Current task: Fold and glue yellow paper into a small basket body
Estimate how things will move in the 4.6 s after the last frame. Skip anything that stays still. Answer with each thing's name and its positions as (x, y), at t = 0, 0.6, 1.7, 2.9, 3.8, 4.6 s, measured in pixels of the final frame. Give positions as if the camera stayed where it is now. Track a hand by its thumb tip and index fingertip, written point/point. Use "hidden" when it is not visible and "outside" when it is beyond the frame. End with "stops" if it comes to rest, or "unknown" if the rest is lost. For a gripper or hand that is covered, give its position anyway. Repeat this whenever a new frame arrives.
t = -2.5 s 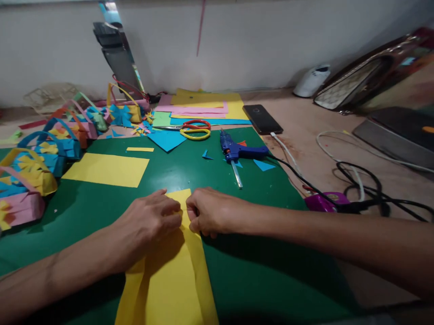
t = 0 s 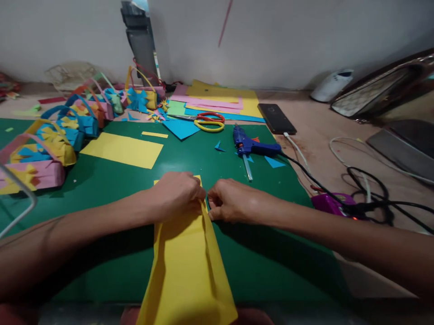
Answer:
large creased yellow paper sheet: (184, 257) (203, 254) (202, 249) (195, 249) (201, 257) (209, 253)
left hand: (192, 199)/(197, 205) (198, 201)/(199, 204) (197, 200)/(201, 202) (199, 202)/(195, 180) (188, 180)/(192, 165) (191, 178)/(184, 177)
right hand: (215, 215)/(217, 217) (221, 213)/(223, 215) (222, 273)/(215, 259) unknown

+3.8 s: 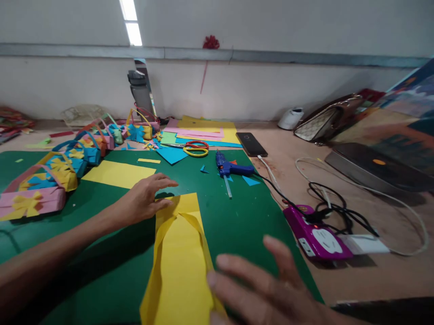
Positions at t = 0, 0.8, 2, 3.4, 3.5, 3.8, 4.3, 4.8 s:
large creased yellow paper sheet: (180, 262) (190, 262) (186, 251) (204, 258) (206, 259) (208, 262) (208, 264) (209, 266)
left hand: (173, 198)/(178, 185) (176, 195)/(170, 196) (179, 180)/(185, 200) (169, 225)/(176, 227) (171, 233)/(184, 234) (172, 238)/(178, 240) (177, 248)/(178, 246) (178, 251)/(178, 253)
right hand: (229, 297)/(209, 278) (194, 207)/(196, 221) (209, 205)/(209, 204) (198, 225)/(194, 242) (200, 222)/(195, 240) (200, 226)/(195, 241) (196, 232)/(198, 249) (190, 243)/(201, 257)

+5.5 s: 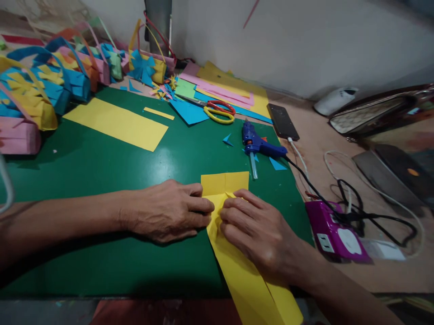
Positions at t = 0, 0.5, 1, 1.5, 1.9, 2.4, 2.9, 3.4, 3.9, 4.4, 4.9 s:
left hand: (199, 231)/(198, 226) (197, 233)/(193, 231) (195, 232)/(195, 231) (195, 229)/(192, 229) (193, 224)/(189, 224) (191, 224)/(187, 225) (191, 225)/(189, 226) (192, 224)/(193, 227) (195, 226)/(204, 229) (197, 214)/(219, 217) (198, 216)/(211, 204)
right hand: (227, 227)/(224, 234) (228, 221)/(223, 229) (226, 215)/(221, 227) (224, 218)/(219, 231) (222, 220)/(219, 231) (218, 219)/(216, 229) (219, 212)/(211, 220) (224, 200)/(210, 194) (224, 207)/(210, 190) (224, 211)/(205, 189) (210, 205)/(209, 202)

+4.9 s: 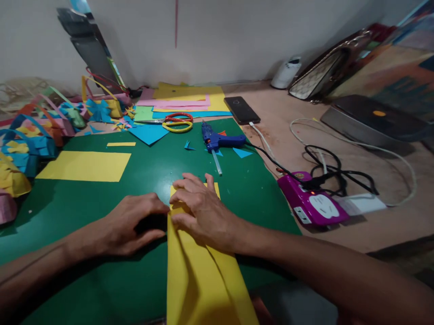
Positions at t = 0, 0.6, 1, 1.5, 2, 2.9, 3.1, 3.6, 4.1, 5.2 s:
large creased yellow paper sheet: (202, 258) (191, 263) (196, 263) (198, 253) (191, 251) (185, 239) (179, 243) (183, 195) (189, 202) (182, 200)
left hand: (163, 228)/(171, 213) (159, 225)/(169, 222) (161, 225)/(162, 228) (158, 223)/(160, 226) (160, 218)/(169, 188) (151, 199)/(153, 198) (157, 213)/(152, 229) (153, 191)/(157, 214) (165, 253)/(170, 244) (170, 239)/(174, 222)
right hand: (174, 214)/(174, 211) (181, 215)/(175, 213) (175, 223)/(171, 212) (192, 205)/(177, 196) (193, 205)/(186, 216) (187, 196)/(180, 209) (185, 201)/(177, 214) (183, 194)/(174, 161) (189, 204)/(187, 207) (185, 219)/(188, 218)

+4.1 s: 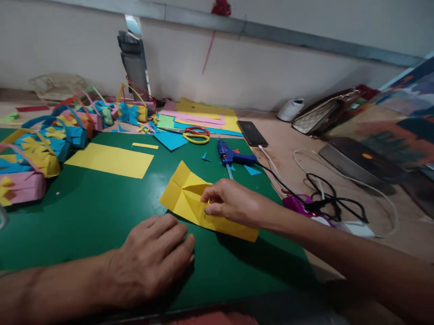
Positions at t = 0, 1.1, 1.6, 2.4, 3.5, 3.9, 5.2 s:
left hand: (189, 250)/(193, 242) (188, 239)/(191, 225) (189, 241)/(190, 226) (187, 241)/(190, 223) (185, 236)/(190, 221) (185, 233)/(188, 220) (185, 230)/(190, 211)
right hand: (209, 209)/(207, 212) (205, 223)/(206, 222) (199, 217)/(205, 220) (217, 213)/(213, 216) (202, 210)/(208, 217) (204, 208)/(210, 217) (201, 204)/(196, 209)

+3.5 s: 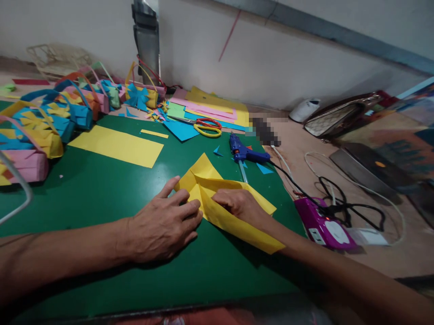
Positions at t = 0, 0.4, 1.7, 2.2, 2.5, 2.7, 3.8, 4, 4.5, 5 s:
large creased yellow paper sheet: (220, 204) (222, 204) (222, 203) (223, 203) (223, 203) (223, 202) (226, 199) (227, 200) (230, 202) (238, 216)
left hand: (197, 232)/(202, 216) (197, 229)/(199, 215) (197, 226)/(201, 207) (196, 227)/(202, 213) (197, 227)/(203, 215) (197, 227)/(203, 214) (196, 209)/(200, 201) (195, 202)/(208, 191) (196, 200)/(203, 207) (196, 209)/(202, 216)
right hand: (214, 206)/(220, 213) (217, 205)/(223, 214) (213, 200)/(207, 204) (213, 201)/(203, 200) (214, 201)/(201, 195) unknown

